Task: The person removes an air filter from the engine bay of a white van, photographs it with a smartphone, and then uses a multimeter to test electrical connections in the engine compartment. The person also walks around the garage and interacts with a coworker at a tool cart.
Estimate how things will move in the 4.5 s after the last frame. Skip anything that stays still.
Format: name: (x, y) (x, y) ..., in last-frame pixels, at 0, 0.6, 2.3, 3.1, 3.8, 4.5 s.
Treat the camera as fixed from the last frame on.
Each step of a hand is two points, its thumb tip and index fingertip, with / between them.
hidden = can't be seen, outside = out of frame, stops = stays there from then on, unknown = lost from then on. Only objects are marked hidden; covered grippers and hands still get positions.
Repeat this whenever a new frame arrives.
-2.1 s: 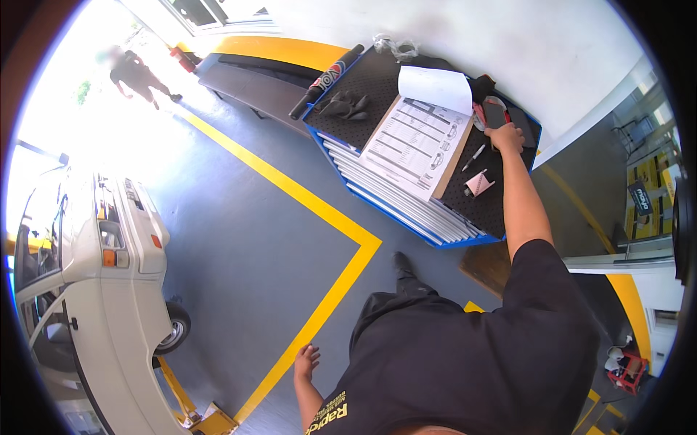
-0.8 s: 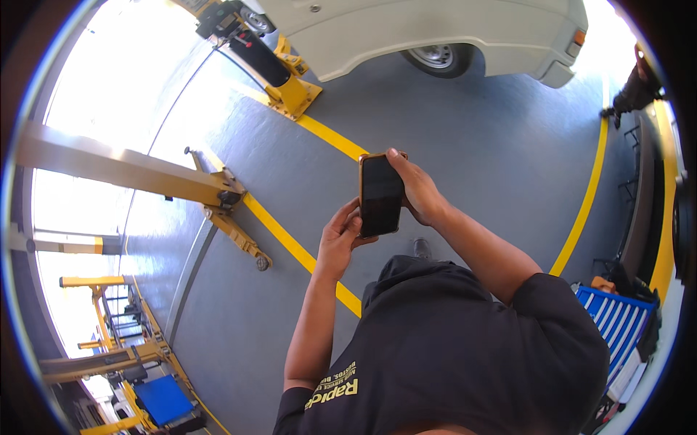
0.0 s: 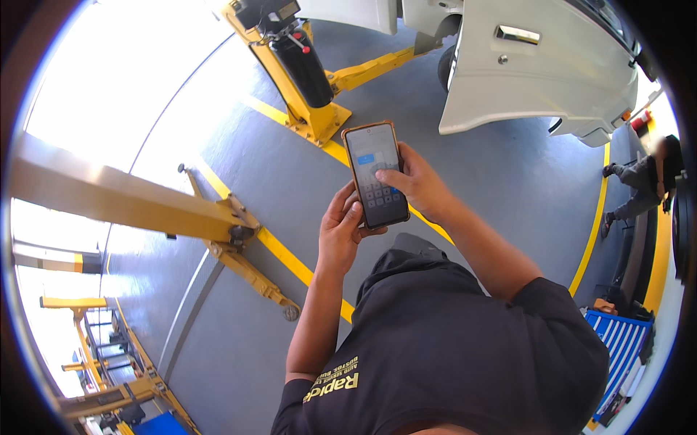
black smartphone with orange case: (376, 175) (370, 48) hidden outside outside outside
left hand: (356, 202)/(357, 181) (352, 59)/(359, 55) (404, 79)/(403, 85) (434, 104)/(432, 112) (448, 103)/(445, 111) outside/(476, 0)
right hand: (378, 172)/(379, 151) (370, 49)/(382, 43) outside outside outside outside

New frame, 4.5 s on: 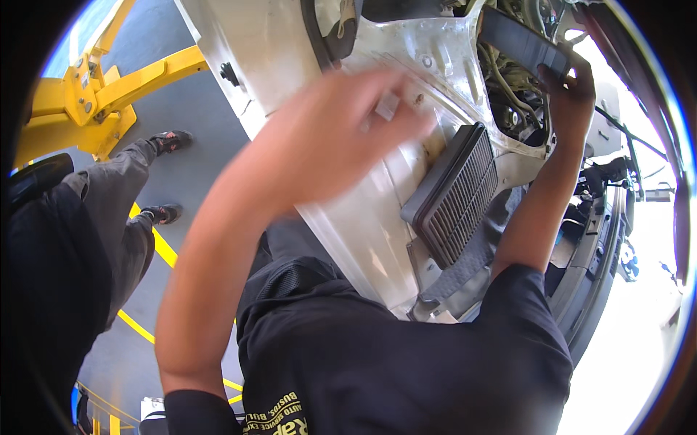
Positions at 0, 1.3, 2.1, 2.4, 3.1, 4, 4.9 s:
left hand: (419, 121)/(401, 113) outside (237, 208)/(250, 180) (233, 310)/(232, 307) (240, 299)/(238, 289) (245, 329)/(243, 321) (252, 330)/(248, 320)
right hand: (545, 67)/(555, 49) outside outside outside outside outside outside

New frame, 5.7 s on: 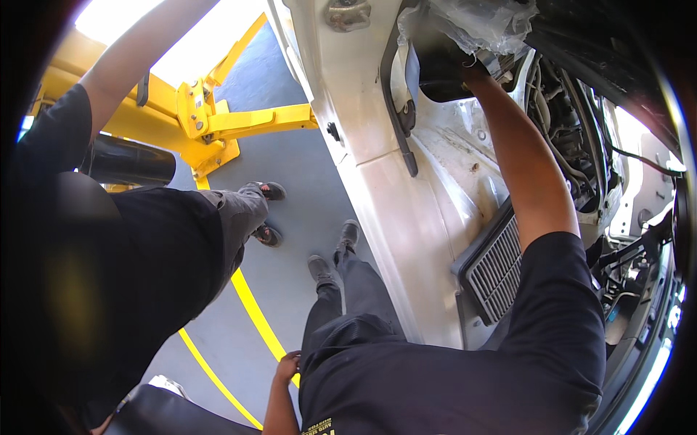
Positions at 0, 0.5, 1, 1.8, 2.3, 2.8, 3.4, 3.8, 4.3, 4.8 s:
black smartphone with orange case: hidden hidden hidden hidden (500, 104) (540, 94) (579, 117) (591, 219) (591, 218) hidden
left hand: (299, 359)/(302, 352) (299, 350)/(303, 345) (305, 352)/(308, 350) (300, 357)/(304, 353) (290, 336)/(295, 332) (289, 337)/(292, 332) (272, 321)/(277, 315) (310, 261)/(318, 247) (415, 221)/(417, 203) (411, 235)/(406, 214)
right hand: (452, 44)/(450, 40) (459, 44)/(458, 42) (468, 49)/(466, 46) (459, 63)/(463, 63) (522, 131)/(523, 110) (547, 105)/(543, 101) (584, 145)/(579, 143) (589, 249)/(589, 233) (588, 243)/(588, 231) unknown

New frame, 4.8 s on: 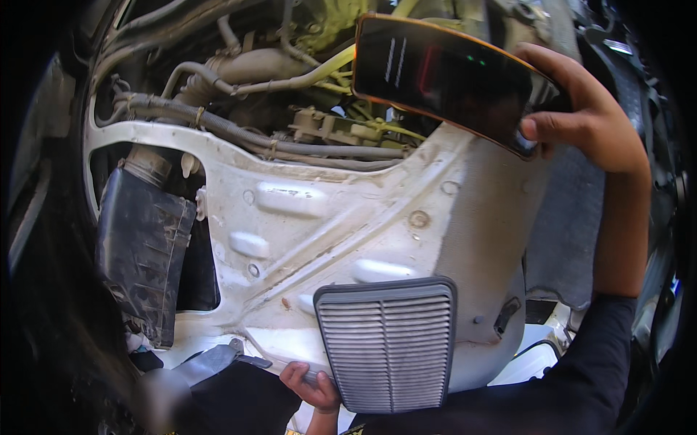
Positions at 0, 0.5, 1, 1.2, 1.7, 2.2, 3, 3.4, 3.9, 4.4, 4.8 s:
black smartphone with orange case: hidden hidden hidden hidden hidden (451, 120) (435, 165) (433, 161) (512, 40) (496, 33) (513, 47)

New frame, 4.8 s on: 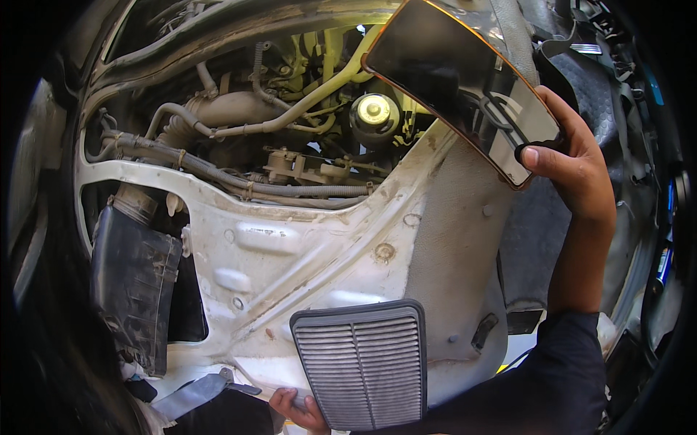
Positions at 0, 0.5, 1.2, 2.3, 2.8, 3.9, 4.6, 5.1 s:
black smartphone with orange case: (464, 87) (415, 148) (475, 275) outside outside outside outside outside
rectangular pleated air filter: (362, 366) (362, 366) (367, 388) outside outside outside outside outside
left hand: (307, 400)/(290, 392) (310, 391)/(295, 385) (327, 382)/(318, 368) outside/(292, 431) outside outside outside outside
right hand: (531, 176)/(513, 103) (497, 219)/(476, 145) (509, 341)/(512, 250) outside outside outside outside outside

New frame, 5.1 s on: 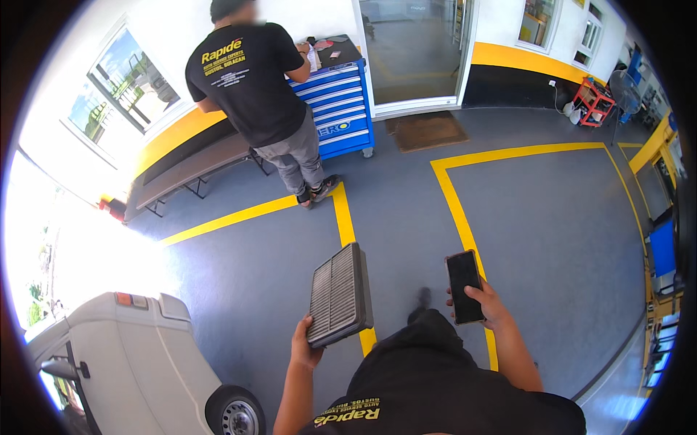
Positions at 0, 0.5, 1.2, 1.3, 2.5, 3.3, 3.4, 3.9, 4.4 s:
black smartphone with orange case: (465, 287) (475, 136) (422, 50) (420, 49) (366, 34) (348, 45) (354, 43) (370, 40) (375, 42)
rectangular pleated air filter: (339, 296) (393, 116) (370, 34) (370, 32) (340, 12) stops
small pink rectangular device: (335, 54) (335, 54) (335, 54) (335, 54) (333, 57) (363, 54) (364, 53) (353, 56) (353, 51)
left hand: (309, 320)/(320, 313) (361, 171)/(371, 170) (362, 61)/(361, 64) (362, 60)/(361, 63) (339, 65)/(338, 59) (367, 59)/(358, 62) (369, 60)/(360, 60) (360, 64)/(351, 57) (338, 82)/(323, 89)
right hand: (468, 289)/(462, 275) (476, 132)/(469, 134) (426, 45)/(415, 55) (423, 44)/(412, 55) (370, 27)/(360, 41) (354, 40)/(345, 51) (358, 37)/(351, 50) (373, 32)/(367, 48) (378, 34)/(373, 50)

